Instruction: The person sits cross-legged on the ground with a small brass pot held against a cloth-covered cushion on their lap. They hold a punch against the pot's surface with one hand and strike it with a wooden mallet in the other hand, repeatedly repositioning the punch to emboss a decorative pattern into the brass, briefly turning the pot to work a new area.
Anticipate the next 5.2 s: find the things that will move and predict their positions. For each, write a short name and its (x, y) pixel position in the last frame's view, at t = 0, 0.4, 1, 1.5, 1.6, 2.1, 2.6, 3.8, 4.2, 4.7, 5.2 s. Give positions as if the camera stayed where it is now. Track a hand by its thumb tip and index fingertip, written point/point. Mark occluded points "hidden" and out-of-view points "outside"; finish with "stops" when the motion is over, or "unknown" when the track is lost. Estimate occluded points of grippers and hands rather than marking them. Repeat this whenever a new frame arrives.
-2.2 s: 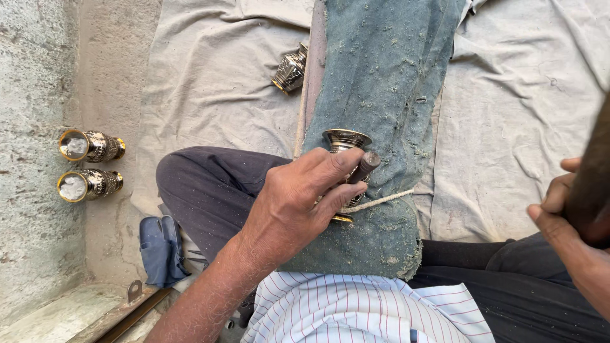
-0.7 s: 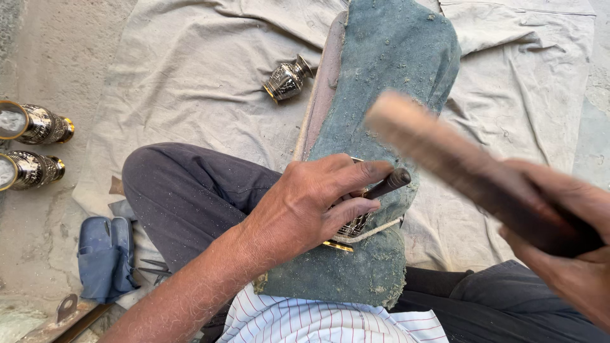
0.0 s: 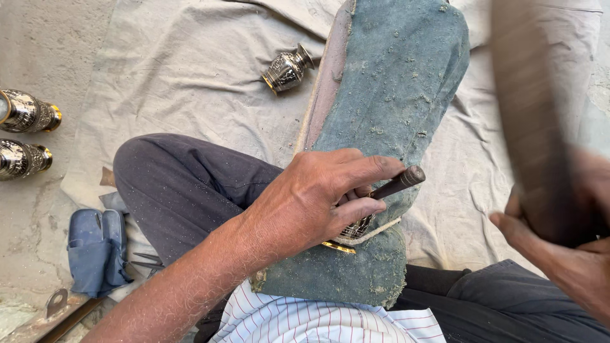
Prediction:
wooden mallet stick: (534, 124) (571, 133) (493, 153) (463, 176) (501, 140) (606, 202) (517, 183) (533, 159) (576, 157) (533, 189) (571, 166)
dark metal punch: (393, 186) (392, 185) (388, 186) (385, 190) (387, 186) (374, 165) (386, 182) (387, 167) (394, 175) stops
left hand: (382, 215)/(399, 169) (381, 214)/(399, 170) (378, 214)/(395, 167) (377, 213)/(393, 172) (377, 212)/(394, 172) (372, 201)/(381, 146) (379, 209)/(396, 161) (378, 201)/(397, 151) (383, 206)/(405, 156) stops
right hand: (486, 220)/(501, 184) (490, 227)/(498, 165) (492, 229)/(506, 179) (487, 222)/(495, 174) (486, 220)/(493, 171) (528, 220)/(547, 226) (550, 246)/(560, 237) (536, 225)/(547, 200) (558, 218)/(553, 202) (534, 229)/(533, 201) (539, 235)/(539, 199)

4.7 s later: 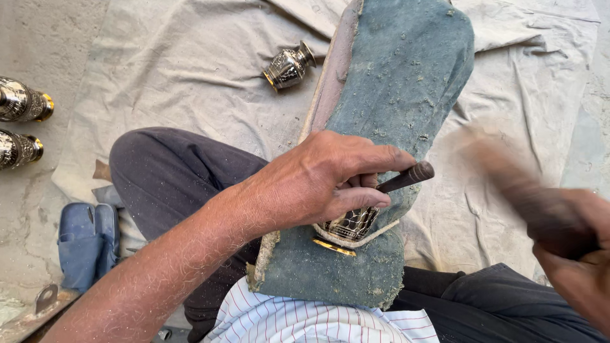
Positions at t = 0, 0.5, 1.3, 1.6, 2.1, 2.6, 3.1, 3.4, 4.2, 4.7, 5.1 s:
wooden mallet stick: (529, 195) (567, 174) (547, 174) (598, 166) (587, 236) (578, 165) (527, 145) (484, 175) (497, 161) (519, 151) (573, 183)
dark metal punch: (400, 180) (400, 182) (401, 178) (402, 171) (398, 171) (402, 158) (405, 163) (407, 169) (408, 165) stops
left hand: (385, 208)/(412, 160) (383, 210)/(411, 164) (385, 207)/(412, 161) (390, 204)/(418, 158) (384, 202)/(410, 156) (390, 192)/(404, 147) (396, 196)/(412, 147) (396, 200)/(414, 152) (398, 198)/(418, 149) (395, 199)/(414, 153) (392, 198)/(410, 152)
right hand: (529, 234)/(529, 207) (533, 240)/(534, 205) (523, 232)/(538, 204) (532, 224)/(555, 195) (549, 228)/(575, 196) (512, 223)/(535, 187) (510, 216)/(521, 191) (508, 219)/(512, 191) (491, 215)/(499, 182) (501, 217)/(513, 187) (512, 223)/(520, 192)

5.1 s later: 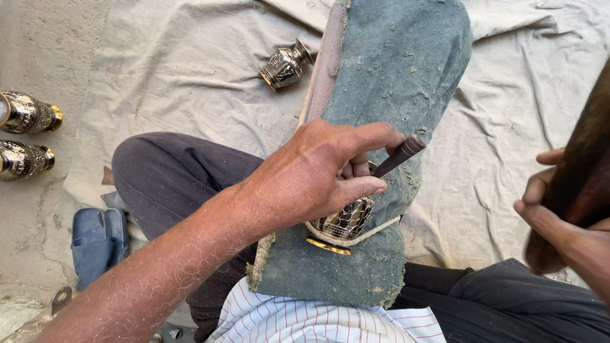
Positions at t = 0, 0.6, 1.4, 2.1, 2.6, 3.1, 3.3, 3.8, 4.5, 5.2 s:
wooden mallet stick: (583, 171) (506, 162) (600, 198) (597, 160) (518, 185) (535, 158) (590, 207) (586, 222) (428, 210) (568, 196)
dark metal punch: (396, 159) (395, 161) (395, 161) (394, 162) (391, 164) (383, 165) (382, 160) (385, 160) (339, 118) (386, 156)
left hand: (383, 194)/(400, 147) (384, 194)/(403, 143) (381, 195)/(406, 143) (379, 193)/(404, 145) (376, 194)/(400, 147) (372, 195)/(391, 143) (371, 194)/(389, 143) (373, 196)/(394, 142) (356, 135)/(351, 103) (381, 191)/(394, 143)
right hand: (520, 215)/(527, 183) (520, 214)/(529, 184) (533, 227)/(544, 201) (539, 224)/(555, 212) (554, 225)/(558, 200) (523, 217)/(540, 192) (535, 207)/(550, 182) (554, 213)/(576, 192) (376, 262)/(387, 219) (478, 248)/(503, 221)

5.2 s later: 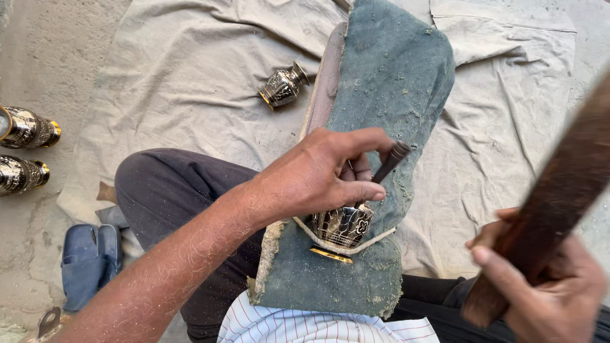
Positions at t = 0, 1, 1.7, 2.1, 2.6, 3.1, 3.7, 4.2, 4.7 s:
wooden mallet stick: (548, 205) (576, 181) (510, 202) (511, 201) (576, 179) (523, 201) (531, 183) (524, 174) (562, 168)
dark metal punch: (384, 169) (402, 177) (399, 180) (398, 179) (397, 176) (396, 174) (393, 175) stops
left hand: (381, 200)/(392, 156) (387, 206)/(411, 162) (383, 208)/(409, 161) (382, 208)/(409, 161) (381, 207)/(407, 158) (380, 206)/(407, 157) (377, 207)/(403, 159) stops
right hand: (471, 256)/(492, 229) (517, 248)/(525, 223) (516, 246)/(525, 217) (517, 242)/(529, 215) (519, 236)/(528, 209) (521, 229)/(532, 204) (516, 227)/(523, 207) (509, 227)/(516, 201) (531, 227)/(535, 211)

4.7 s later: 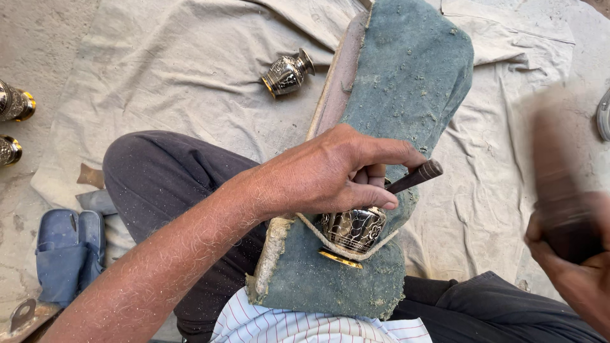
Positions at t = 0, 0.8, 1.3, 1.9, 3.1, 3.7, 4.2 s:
wooden mallet stick: (562, 181) (588, 183) (597, 195) (517, 195) (604, 238) (586, 197) (567, 255)
dark metal punch: (411, 179) (407, 180) (408, 176) (404, 175) (397, 173) (396, 178) (416, 183)
left hand: (392, 212)/(421, 165) (388, 212)/(414, 168) (390, 210)/(418, 159) (386, 208)/(411, 163) (384, 208)/(409, 160) (380, 206)/(407, 164) (398, 212)/(423, 170)
right hand: (527, 236)/(531, 220) (518, 228)/(531, 209) (529, 235)/(534, 224) (536, 233)/(537, 208) (552, 218)/(570, 201) (545, 233)/(565, 212) (554, 229)/(586, 202)

